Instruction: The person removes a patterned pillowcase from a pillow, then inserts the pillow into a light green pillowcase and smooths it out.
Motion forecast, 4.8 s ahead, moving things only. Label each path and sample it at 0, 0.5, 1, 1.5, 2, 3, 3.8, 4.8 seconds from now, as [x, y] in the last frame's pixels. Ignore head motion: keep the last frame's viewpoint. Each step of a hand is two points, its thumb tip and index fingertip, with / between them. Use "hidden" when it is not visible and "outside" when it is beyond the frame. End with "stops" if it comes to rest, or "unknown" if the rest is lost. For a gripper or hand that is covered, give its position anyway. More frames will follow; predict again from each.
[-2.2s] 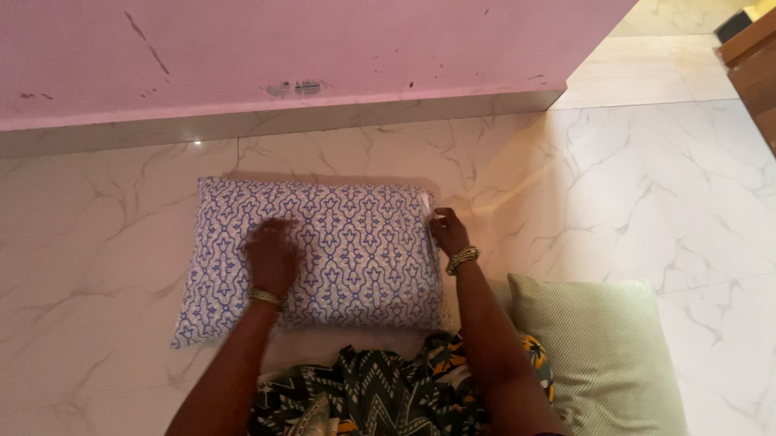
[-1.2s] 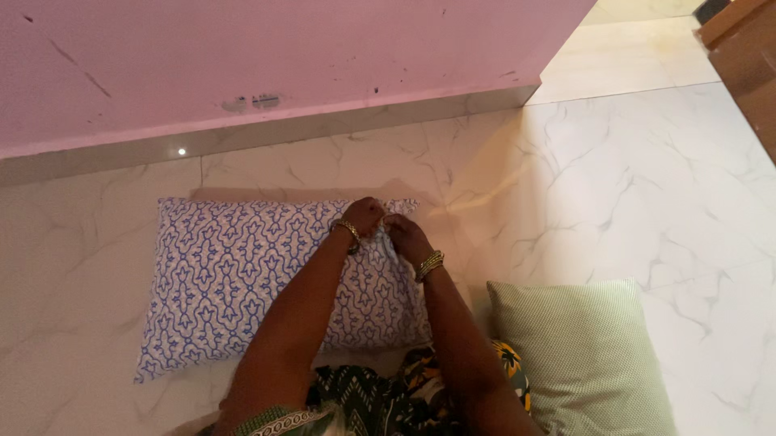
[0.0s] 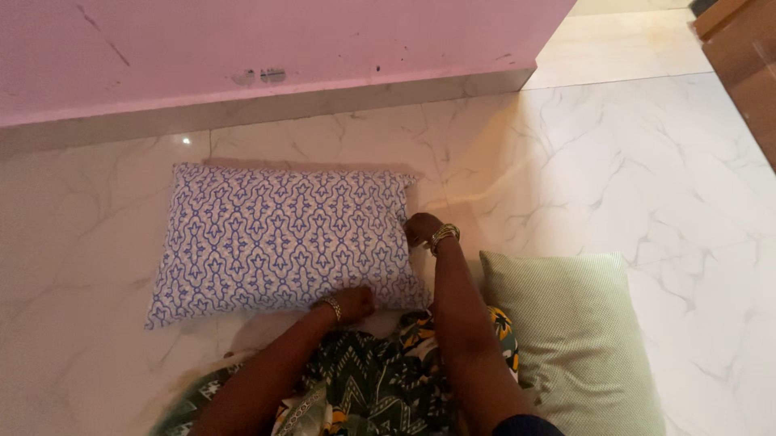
blue-and-white patterned pillow: [289, 240] [270, 218] [263, 222] [266, 221] [267, 219] [270, 219] [270, 223] [155, 297]
light green pillowcase: [572, 346] [572, 346] [572, 346] [572, 346] [572, 346] [572, 346] [572, 346] [587, 329]
left hand: [376, 308]/[369, 303] [370, 252]/[365, 248] [381, 243]/[373, 248] [379, 247]/[371, 247] [378, 248]/[373, 253] [380, 280]/[381, 276] [157, 271]/[148, 270] [45, 394]/[31, 424]
right hand: [414, 242]/[413, 239] [416, 237]/[413, 234] [394, 233]/[390, 237] [395, 231]/[393, 235] [396, 229]/[398, 229] [407, 273]/[396, 265] [388, 231]/[389, 212] [514, 315]/[527, 287]

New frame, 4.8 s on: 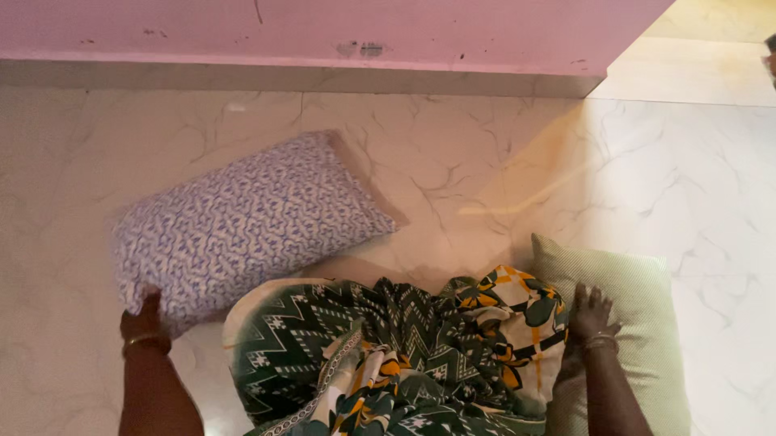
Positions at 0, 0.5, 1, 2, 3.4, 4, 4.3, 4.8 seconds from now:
blue-and-white patterned pillow: [246, 228] [142, 393] [164, 344] stops
light green pillowcase: [618, 339] [620, 321] [451, 198] [353, 186] [343, 186] [332, 174] [335, 165] [321, 164]
white pillow: hidden hidden hidden hidden [445, 183] [431, 171] [435, 162] [407, 168]
left hand: [155, 289]/[134, 314] [139, 395]/[118, 406] [125, 344]/[90, 342] [378, 234]/[360, 196] [396, 234]/[398, 205] [399, 224]/[402, 210] [372, 207]/[365, 200] [389, 204]/[383, 181]
right hand: [565, 301]/[581, 277] [554, 268]/[560, 242] [404, 231]/[382, 213] [449, 194]/[452, 185] [451, 201]/[448, 206] [454, 176]/[445, 171] [483, 167]/[480, 163] [429, 197]/[439, 190]

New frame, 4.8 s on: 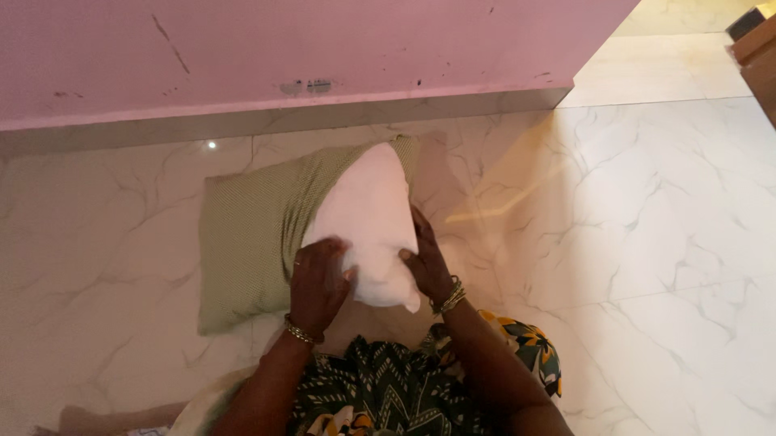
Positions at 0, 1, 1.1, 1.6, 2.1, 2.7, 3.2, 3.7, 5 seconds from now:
light green pillowcase: [267, 236] [260, 235] [275, 233] [301, 261] [309, 260] [314, 250] [315, 242] [278, 269] [268, 290]
white pillow: [366, 225] [345, 290] [351, 302] [398, 300] [425, 265] [424, 263] [450, 234] [446, 237] [409, 266]
left hand: [348, 272]/[339, 246] [332, 295]/[334, 281] [341, 303]/[344, 285] [387, 303]/[391, 289] [241, 250]/[236, 238] [219, 309]/[213, 288] [165, 281]/[164, 291] [144, 344]/[83, 348] [132, 276]/[148, 268]
right hand: [394, 252]/[405, 242] [399, 226]/[394, 211] [402, 226]/[393, 214] [425, 220]/[409, 215] [451, 224]/[470, 219] [420, 290]/[455, 250] [478, 231]/[477, 213] [510, 223]/[504, 206] [466, 218]/[476, 217]

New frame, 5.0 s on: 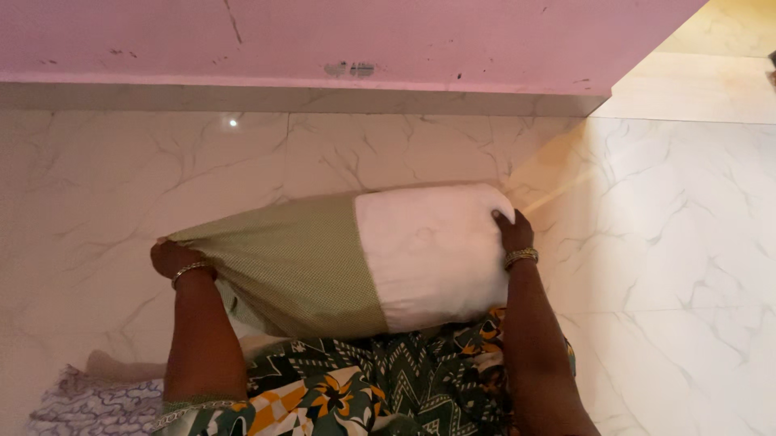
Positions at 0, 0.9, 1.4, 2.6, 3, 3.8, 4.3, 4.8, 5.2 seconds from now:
light green pillowcase: [291, 264] [175, 284] [199, 282] [238, 238] [211, 234] [162, 262] stops
white pillow: [430, 254] [393, 220] [415, 203] [389, 230] [372, 228] [374, 225] [371, 225] [374, 228] [373, 234]
left hand: [166, 236]/[180, 231] [255, 262]/[253, 263] [286, 281]/[280, 277] [302, 243]/[262, 214] [154, 242]/[154, 242] [280, 232]/[261, 236] [266, 239]/[259, 230] [273, 212]/[259, 215] [273, 216]/[260, 212]
right hand: [494, 213]/[502, 212] [410, 258]/[426, 216] [438, 233]/[428, 212] [474, 237]/[474, 225] [476, 237]/[485, 223] [486, 223]/[488, 232] [489, 223]/[489, 230] [481, 200]/[482, 213] [486, 201]/[484, 204]

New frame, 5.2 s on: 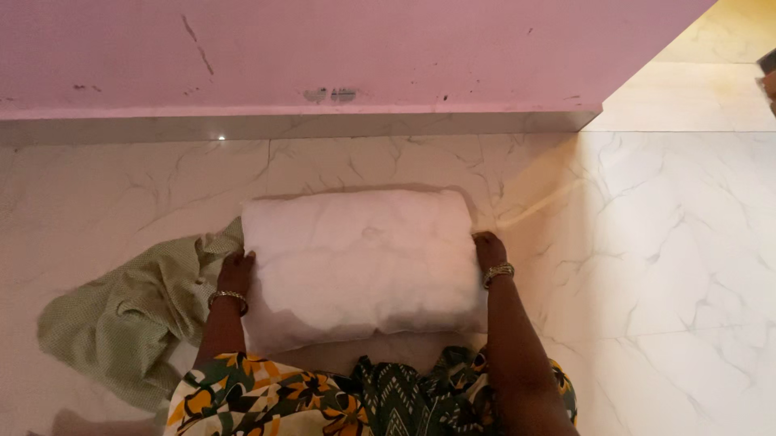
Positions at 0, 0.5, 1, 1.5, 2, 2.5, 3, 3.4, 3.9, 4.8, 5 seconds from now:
white pillow: [363, 265] [365, 279] [367, 285] [355, 200] [356, 194] [358, 194] [355, 219] [358, 219] [360, 243] [365, 267] [360, 266]
left hand: [256, 252]/[242, 247] [252, 233]/[246, 242] [238, 230]/[232, 234] [170, 216]/[158, 202] [235, 246]/[240, 250] [255, 232]/[240, 242] [255, 258]/[250, 257] [248, 244]/[240, 240] [247, 249]/[236, 251] [262, 241]/[236, 232] [327, 246]/[306, 218]
right hand: [479, 226]/[477, 228] [482, 218]/[475, 225] [498, 209]/[487, 216] [574, 206]/[565, 206] [470, 233]/[477, 235] [464, 217]/[471, 223] [460, 242]/[465, 246] [468, 209]/[474, 210] [470, 219]/[473, 231] [468, 219]/[476, 211] [420, 231]/[434, 207]

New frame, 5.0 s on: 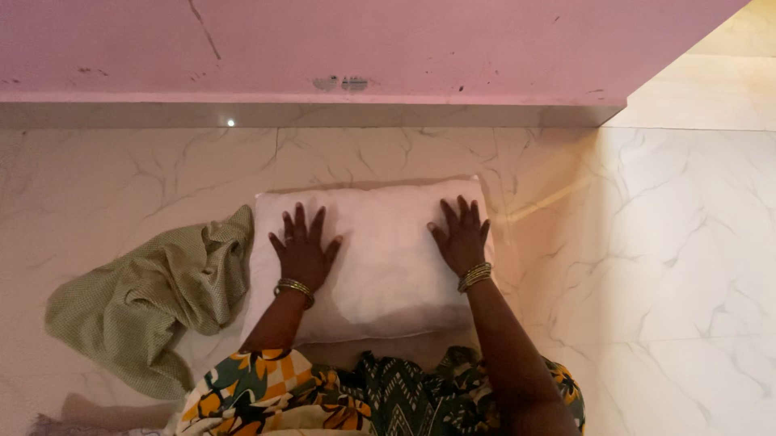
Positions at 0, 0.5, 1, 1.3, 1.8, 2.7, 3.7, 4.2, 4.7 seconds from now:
left hand: [338, 239]/[317, 209] [365, 248]/[346, 214] [385, 277]/[367, 237] [381, 278]/[364, 241] [372, 303]/[347, 256] [368, 303]/[349, 264] [351, 227]/[332, 198] [362, 236]/[336, 201] [386, 310]/[362, 264]
right hand: [434, 227]/[449, 203] [413, 237]/[430, 208] [415, 233]/[434, 204] [388, 276]/[401, 237] [386, 282]/[398, 245] [360, 234]/[372, 203] [415, 204]/[434, 180] [428, 211]/[447, 189] [425, 240]/[444, 208]

